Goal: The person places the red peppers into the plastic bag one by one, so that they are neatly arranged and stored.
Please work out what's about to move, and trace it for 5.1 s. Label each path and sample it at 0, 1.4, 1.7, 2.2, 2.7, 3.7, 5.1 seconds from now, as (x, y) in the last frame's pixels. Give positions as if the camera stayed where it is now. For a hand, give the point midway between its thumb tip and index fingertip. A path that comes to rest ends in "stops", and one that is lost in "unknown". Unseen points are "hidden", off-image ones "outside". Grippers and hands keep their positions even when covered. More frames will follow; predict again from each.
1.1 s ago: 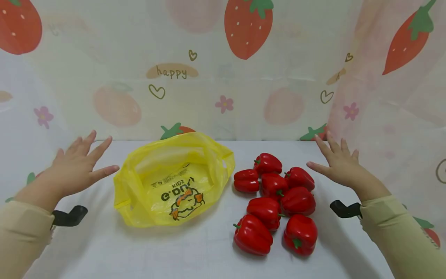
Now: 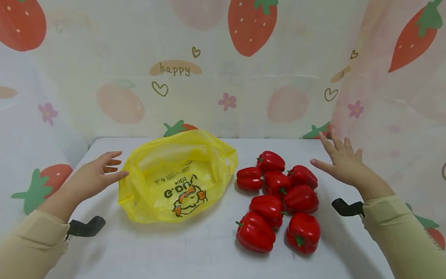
left hand: (131, 160) (135, 173) stops

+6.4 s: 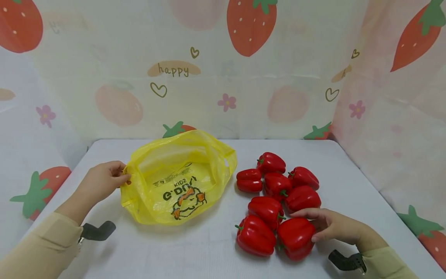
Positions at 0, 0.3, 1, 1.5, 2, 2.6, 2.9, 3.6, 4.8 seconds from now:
red bell pepper: (296, 238) (297, 238) (300, 233) (303, 217) (290, 195) (271, 175) (259, 169) (235, 161) (192, 160)
right hand: (293, 219) (293, 219) (298, 215) (301, 202) (289, 182) (271, 167) (260, 160) (238, 152) (196, 152)

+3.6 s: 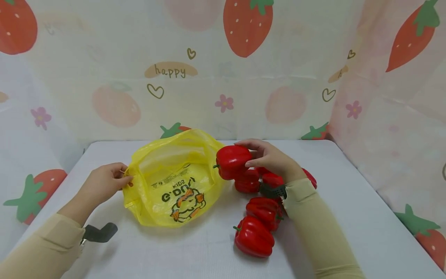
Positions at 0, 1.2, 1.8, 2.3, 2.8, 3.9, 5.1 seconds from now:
red bell pepper: (233, 162) (190, 161) (175, 163) (169, 165) (163, 170) (159, 174) (160, 175)
right hand: (236, 153) (194, 153) (179, 155) (173, 157) (167, 161) (169, 168) (174, 162)

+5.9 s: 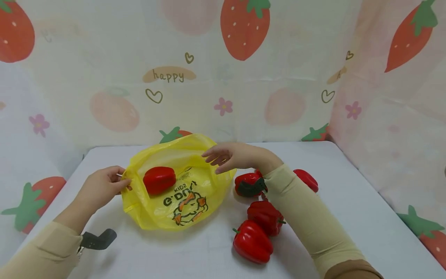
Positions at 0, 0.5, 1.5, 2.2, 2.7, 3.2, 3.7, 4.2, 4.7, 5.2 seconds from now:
red bell pepper: (253, 242) (253, 242) (253, 242) (253, 242) (250, 240) (247, 239) (243, 242) (240, 244) (232, 242) (231, 242)
right hand: (207, 164) (233, 169) (256, 211) (256, 222) (250, 227) (244, 228) (243, 231) (239, 231) (235, 228) (233, 226)

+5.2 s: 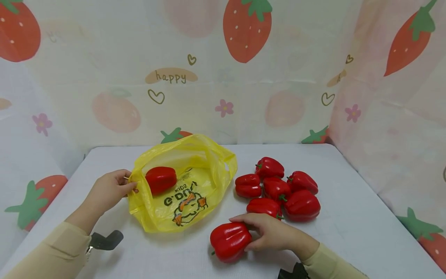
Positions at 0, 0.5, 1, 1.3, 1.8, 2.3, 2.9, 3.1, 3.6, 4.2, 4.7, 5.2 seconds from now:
red bell pepper: (231, 241) (231, 241) (230, 241) (229, 233) (233, 205) (230, 186) (213, 164) (206, 161) (191, 160) (182, 158) stops
right hand: (233, 226) (233, 227) (233, 226) (233, 219) (236, 196) (233, 180) (217, 160) (211, 157) (196, 156) (187, 154) stops

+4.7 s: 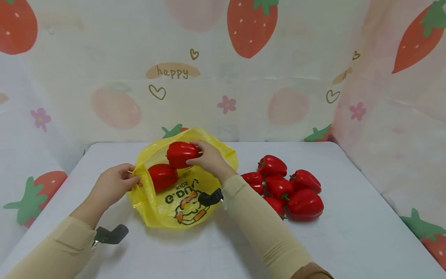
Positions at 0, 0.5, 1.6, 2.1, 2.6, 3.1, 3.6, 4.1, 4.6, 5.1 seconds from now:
right hand: (188, 150) (189, 150) (186, 160) (187, 162) (187, 158) (187, 153) (201, 146) (228, 141) (254, 141) (278, 149)

